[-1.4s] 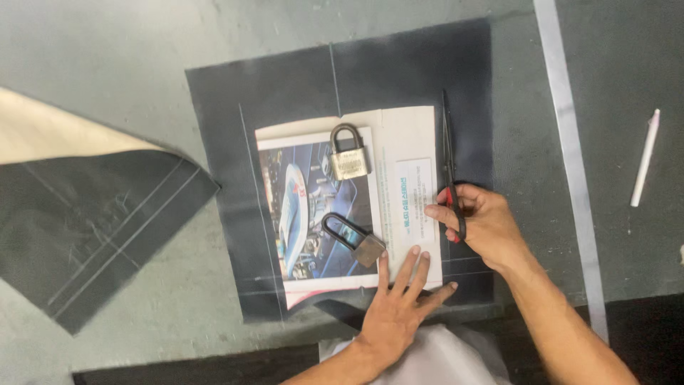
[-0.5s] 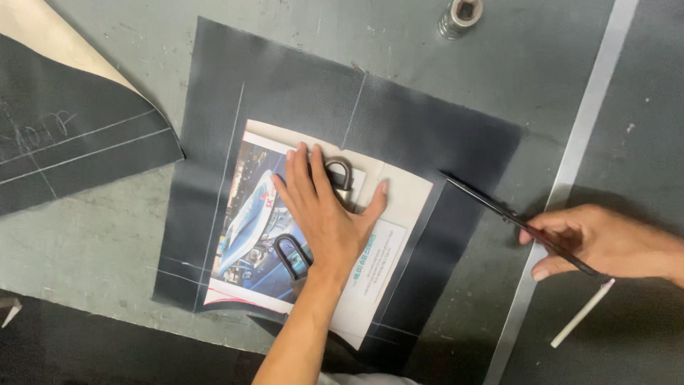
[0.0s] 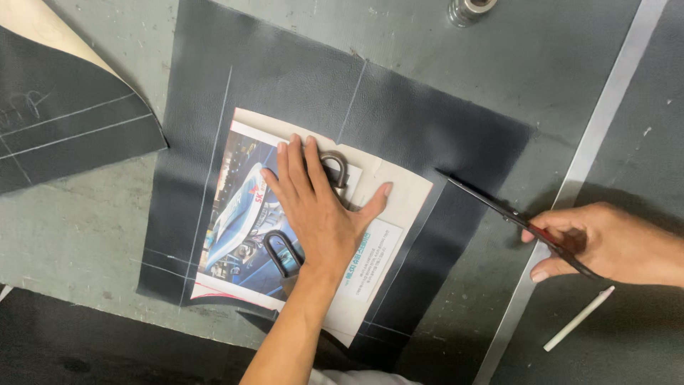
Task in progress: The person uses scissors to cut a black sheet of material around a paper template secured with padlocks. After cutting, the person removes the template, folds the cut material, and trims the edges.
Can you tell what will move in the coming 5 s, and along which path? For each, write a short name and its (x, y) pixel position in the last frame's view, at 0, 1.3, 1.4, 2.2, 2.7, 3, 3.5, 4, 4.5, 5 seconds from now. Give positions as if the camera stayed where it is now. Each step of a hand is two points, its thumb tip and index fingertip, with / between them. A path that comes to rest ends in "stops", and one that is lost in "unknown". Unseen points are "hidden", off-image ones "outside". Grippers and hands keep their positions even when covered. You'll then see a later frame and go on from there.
red and black scissors: (518, 221) (511, 212) (501, 204) (491, 194) (478, 184) (461, 189) (457, 192) (468, 193) (469, 192) (457, 187)
left hand: (390, 187)/(307, 142) (394, 190)/(309, 146) (393, 191)/(307, 146) (395, 192)/(309, 148) (395, 189)/(307, 146) (370, 191)/(315, 159) (360, 193)/(319, 174) (363, 185)/(309, 152) stops
right hand: (536, 276)/(536, 250) (525, 268)/(532, 239) (520, 263)/(528, 235) (504, 251)/(515, 222) (494, 241)/(504, 211) (483, 248)/(488, 217) (481, 249)/(487, 221) (479, 245)/(493, 217) (477, 246)/(489, 216) (460, 237)/(473, 208)

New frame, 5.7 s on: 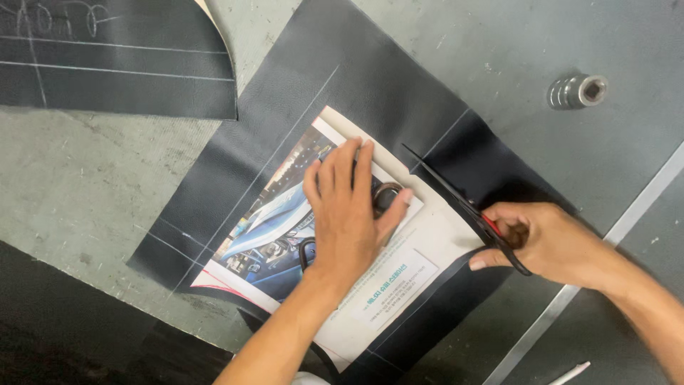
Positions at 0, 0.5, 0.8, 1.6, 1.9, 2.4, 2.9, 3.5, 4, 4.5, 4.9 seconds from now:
red and black scissors: (470, 211) (465, 208) (462, 202) (433, 174) (434, 169) (426, 163) (410, 152) (446, 186) (349, 363) (211, 380) (210, 333)
left hand: (409, 197)/(368, 147) (378, 183)/(369, 152) (376, 182)/(369, 152) (375, 183)/(357, 142) (376, 183)/(356, 141) (379, 184)/(354, 140) (376, 186)/(351, 142) (331, 185)/(321, 153) (221, 251)/(229, 228) (205, 292)/(232, 255) (201, 281)/(227, 255)
right hand: (469, 264)/(482, 241) (462, 259)/(475, 238) (457, 250)/(471, 232) (438, 230)/(455, 211) (438, 226)/(456, 208) (432, 220)/(446, 200) (416, 212)/(427, 186) (454, 250)/(462, 218) outside/(349, 383) outside (154, 366)/(180, 347)

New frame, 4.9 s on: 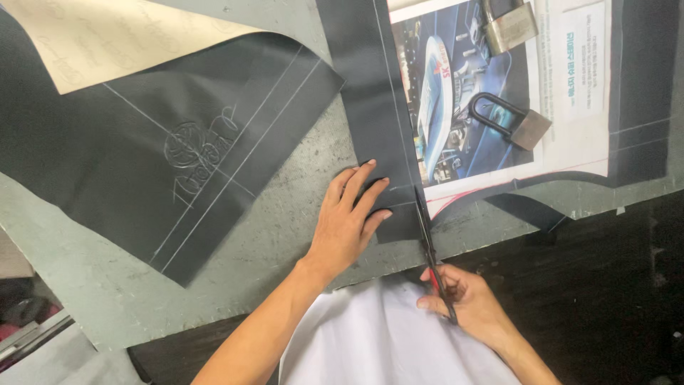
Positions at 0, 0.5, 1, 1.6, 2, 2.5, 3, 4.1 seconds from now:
red and black scissors: (432, 259) (428, 246) (423, 225) (414, 187) (411, 161) (408, 130) (404, 100) (418, 100)
left hand: (388, 215)/(385, 180) (388, 214)/(386, 179) (386, 215)/(385, 180) (385, 214)/(386, 179) (385, 216)/(385, 179) (385, 216)/(385, 179) (384, 213)/(385, 177) (383, 187)/(382, 161)
right hand: (419, 305)/(422, 284) (413, 292)/(420, 276) (405, 269)/(412, 254) (398, 231)/(402, 219) (394, 208)/(399, 199) (390, 177)/(400, 173) (387, 147)/(398, 147) (394, 150)/(407, 146)

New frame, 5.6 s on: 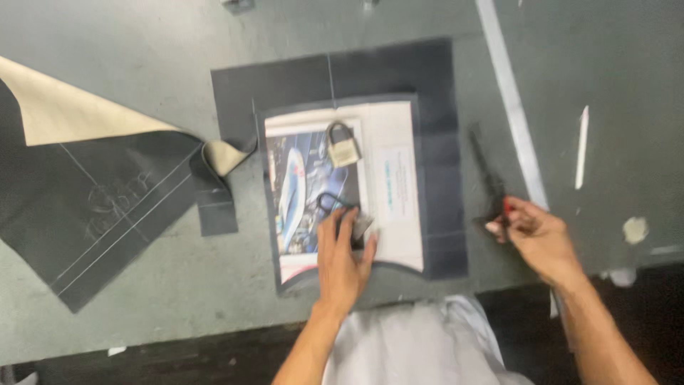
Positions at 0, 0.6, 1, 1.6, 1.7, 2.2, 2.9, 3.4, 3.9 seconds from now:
red and black scissors: (495, 192) (518, 138) (525, 118) (522, 122) (518, 123) (553, 125) stops
silver padlock: (342, 147) (342, 147) (342, 147) (342, 147) (342, 147) (344, 177) (449, 92) (486, 87) (486, 87)
rusty long-shackle padlock: (348, 218) (405, 203) (516, 188) (528, 192) stops
printed paper template: (342, 187) (342, 187) (342, 187) (354, 213) (351, 213) (357, 212) (252, 207) (224, 149) (261, 170)
black leather sheet with embossed logo: (342, 182) (342, 182) (342, 182) (342, 182) (342, 182) (342, 182) (342, 182) (342, 182) (367, 210)
left hand: (370, 238)/(354, 213) (436, 232)/(440, 212) (511, 217)/(523, 185) (307, 242)/(281, 237) (305, 241)/(278, 237) (292, 227)/(268, 222) (196, 258)/(192, 256) (244, 218)/(243, 210) (304, 220)/(296, 199)
right hand: (494, 231)/(504, 204) (532, 173)/(536, 140) (541, 158)/(553, 112) (549, 164)/(546, 116) (529, 160)/(531, 116) (350, 193)/(332, 172) (450, 128)/(445, 102) (392, 269)/(383, 246) (395, 268)/(388, 245)

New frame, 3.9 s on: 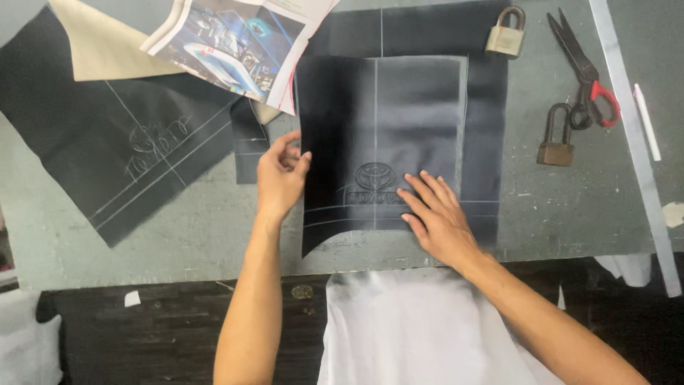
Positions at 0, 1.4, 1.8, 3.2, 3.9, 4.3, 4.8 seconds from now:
black leather sheet with embossed logo: (379, 150) (475, 27) outside (388, 117) (395, 135) (407, 131) (392, 144)
left hand: (310, 156)/(303, 133) outside outside (325, 175)/(315, 155) (351, 169)/(352, 147) (421, 184)/(434, 168) (322, 159)/(318, 146)
right hand: (404, 218)/(398, 192) outside unknown

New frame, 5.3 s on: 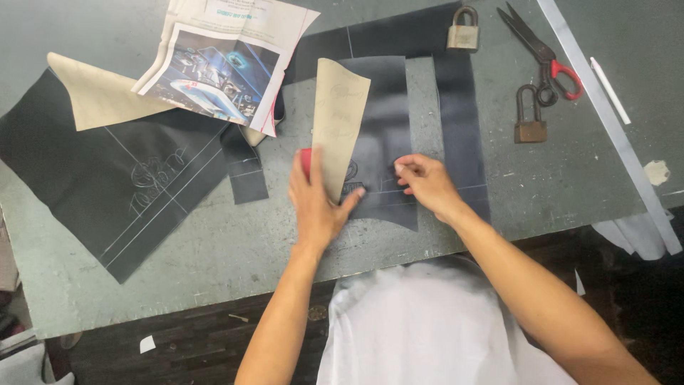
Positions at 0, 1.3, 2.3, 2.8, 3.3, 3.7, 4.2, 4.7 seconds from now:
black leather sheet with embossed logo: (363, 144) (398, 115) (384, 187) (384, 183) (382, 184) (381, 187) stops
left hand: (357, 193)/(315, 150) (382, 186)/(387, 151) (379, 192)/(379, 177) (375, 166)/(372, 158) (373, 162)/(370, 156) (371, 163)/(368, 151) (369, 162)/(369, 151) (364, 160)/(369, 154)
right hand: (401, 167)/(400, 163) (438, 124)/(429, 95) (413, 175)/(407, 157) (406, 215)/(408, 178) (403, 216)/(406, 180) stops

